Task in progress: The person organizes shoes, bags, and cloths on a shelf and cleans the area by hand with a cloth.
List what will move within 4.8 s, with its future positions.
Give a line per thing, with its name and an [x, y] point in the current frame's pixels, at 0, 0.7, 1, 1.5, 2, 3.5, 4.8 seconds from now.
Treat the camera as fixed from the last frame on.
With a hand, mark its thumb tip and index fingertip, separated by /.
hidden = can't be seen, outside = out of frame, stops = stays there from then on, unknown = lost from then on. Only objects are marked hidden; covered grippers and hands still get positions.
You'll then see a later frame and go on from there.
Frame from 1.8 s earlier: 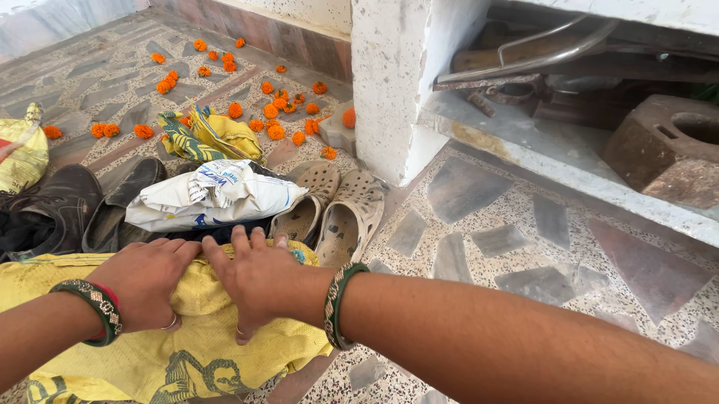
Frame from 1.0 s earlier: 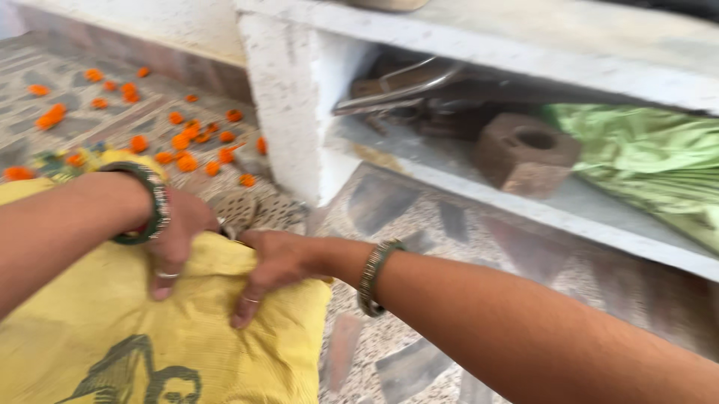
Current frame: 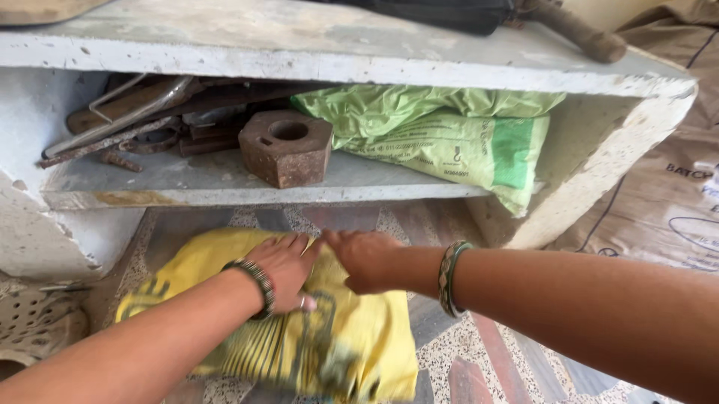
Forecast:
yellow printed sack: [281, 320] [244, 281] [260, 261] [387, 240] [460, 246] [449, 205] [450, 206]
left hand: [311, 308]/[316, 238] [248, 320]/[266, 280] [269, 258]/[278, 240] [356, 233]/[319, 203] [419, 233]/[395, 194] [453, 236]/[407, 201] [456, 205]/[432, 193]
right hand: [346, 290]/[326, 238] [301, 370]/[273, 293] [331, 298]/[318, 234] [405, 256]/[418, 223] [453, 228]/[467, 224] [433, 249]/[460, 237] [445, 217]/[463, 210]

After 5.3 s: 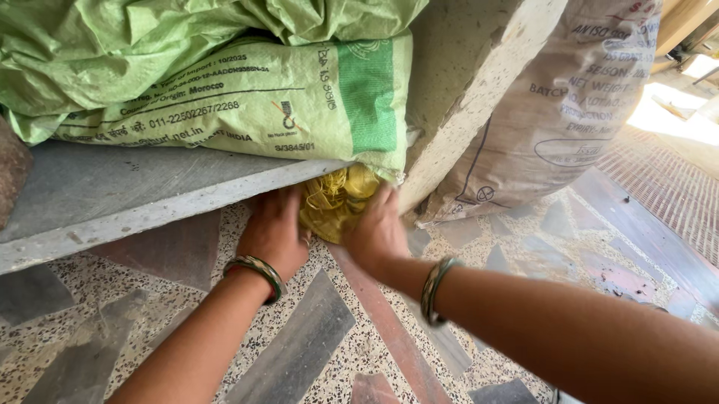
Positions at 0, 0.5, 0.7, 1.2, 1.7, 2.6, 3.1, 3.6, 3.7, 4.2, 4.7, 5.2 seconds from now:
yellow printed sack: [335, 200] [370, 197] [386, 210] [315, 213] [280, 262] stops
left hand: [303, 235]/[290, 175] [330, 213]/[321, 184] [320, 204]/[312, 193] [229, 273]/[234, 222] outside unknown
right hand: [357, 229]/[385, 192] [323, 195]/[362, 179] [314, 203]/[347, 185] [330, 218]/[352, 191] outside unknown

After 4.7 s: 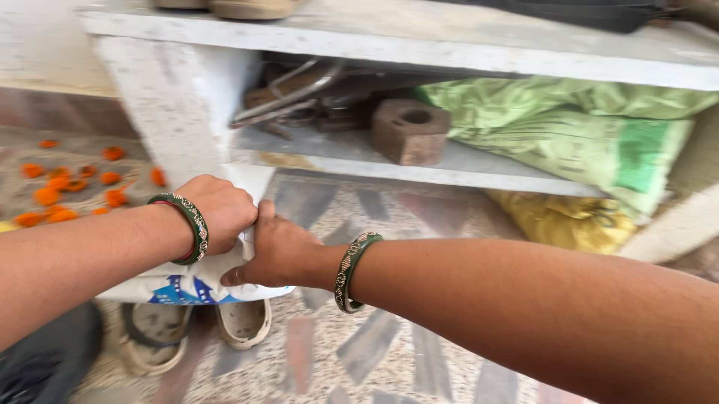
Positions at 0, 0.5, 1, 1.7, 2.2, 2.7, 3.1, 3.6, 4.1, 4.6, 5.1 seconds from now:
white and blue plastic bag: [191, 275] [287, 266] [287, 257] [294, 257] [290, 262] [283, 255] [293, 261] [289, 255] [293, 247] [297, 239] [302, 235]
left hand: [226, 234]/[231, 228] [319, 237]/[320, 233] [327, 263]/[344, 206] [295, 232]/[307, 210] [290, 241]/[304, 215] [295, 247]/[296, 234] [280, 230]/[288, 223] [293, 249]/[292, 219] [279, 286]/[306, 213] [291, 277]/[306, 208] [286, 277]/[308, 200]
right hand: [224, 288]/[268, 218] [314, 266]/[347, 231] [335, 251]/[360, 237] [329, 247]/[345, 217] [309, 253]/[318, 229] [314, 239]/[320, 222] [316, 275]/[316, 212] [327, 284]/[316, 207] [331, 284]/[318, 215] [327, 285]/[323, 202] [324, 274]/[324, 200]

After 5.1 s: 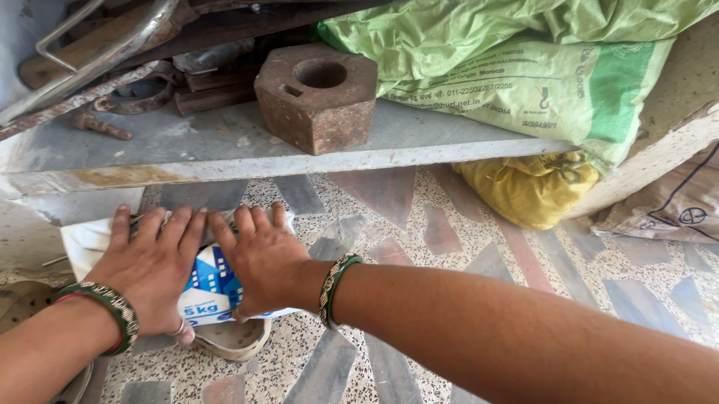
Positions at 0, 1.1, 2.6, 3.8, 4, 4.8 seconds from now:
white and blue plastic bag: [197, 272] [202, 269] [353, 87] [417, 70] [367, 61] [329, 63]
left hand: [188, 336]/[197, 212] [190, 313]/[206, 208] [303, 144]/[367, 17] [370, 102]/outside [327, 90]/outside [299, 132]/[345, 16]
right hand: [243, 323]/[218, 211] [240, 318]/[233, 218] [414, 164]/outside [476, 130]/outside [431, 114]/outside [367, 150]/[359, 35]

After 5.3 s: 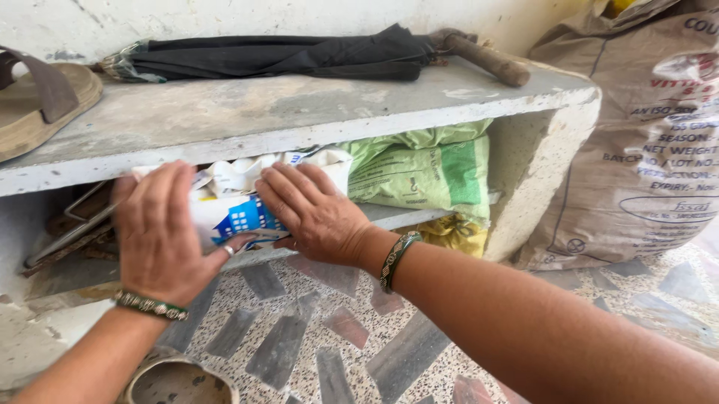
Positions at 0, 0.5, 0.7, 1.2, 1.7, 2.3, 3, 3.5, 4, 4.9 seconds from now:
white and blue plastic bag: [242, 202] [236, 204] [237, 204] [249, 200] [338, 184] [331, 188] [325, 192] [310, 196] [292, 197] [292, 198]
large rusty hex nut: hidden hidden hidden hidden [224, 211] [253, 221] [238, 218] [212, 223] [176, 229] [199, 233]
left hand: [260, 237]/[197, 164] [239, 240]/[156, 180] [234, 242]/[138, 185] [252, 244]/[212, 196] [331, 213]/[289, 163] [289, 254]/[270, 174] [246, 234]/[249, 213] [223, 252]/[223, 206] [164, 258]/[178, 217] [275, 225]/[251, 168]
right hand: [275, 252]/[256, 182] [275, 250]/[252, 181] [278, 252]/[255, 174] [290, 244]/[271, 159] [362, 230]/[370, 146] [343, 238]/[362, 142] [336, 237]/[356, 143] [332, 240]/[344, 145] [312, 236]/[313, 154] [311, 243]/[300, 173]

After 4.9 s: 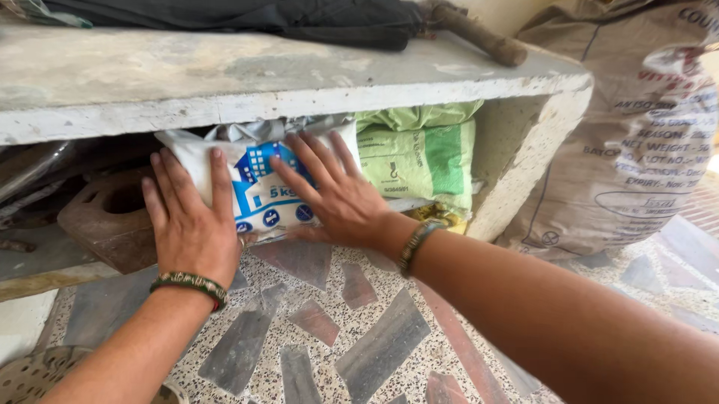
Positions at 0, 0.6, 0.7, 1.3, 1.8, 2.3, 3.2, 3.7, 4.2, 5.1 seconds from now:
white and blue plastic bag: [264, 182] [280, 174] [283, 173] [286, 177] [287, 177] [284, 170] [268, 181] [299, 173] [298, 162] [321, 175]
left hand: [243, 213]/[215, 142] [240, 169]/[228, 125] [250, 179]/[232, 126] [299, 216]/[284, 129] [295, 216]/[275, 136] [277, 207]/[270, 133] [327, 212]/[321, 129] [258, 210]/[233, 132] [248, 190]/[239, 131] [258, 185]/[241, 138]
right hand: [286, 236]/[276, 151] [297, 218]/[277, 158] [299, 218]/[280, 158] [300, 168]/[312, 125] [288, 162]/[300, 131] [281, 153]/[295, 126] [324, 160]/[333, 121] [253, 170]/[253, 130] [257, 168]/[252, 124] [262, 184]/[249, 148]

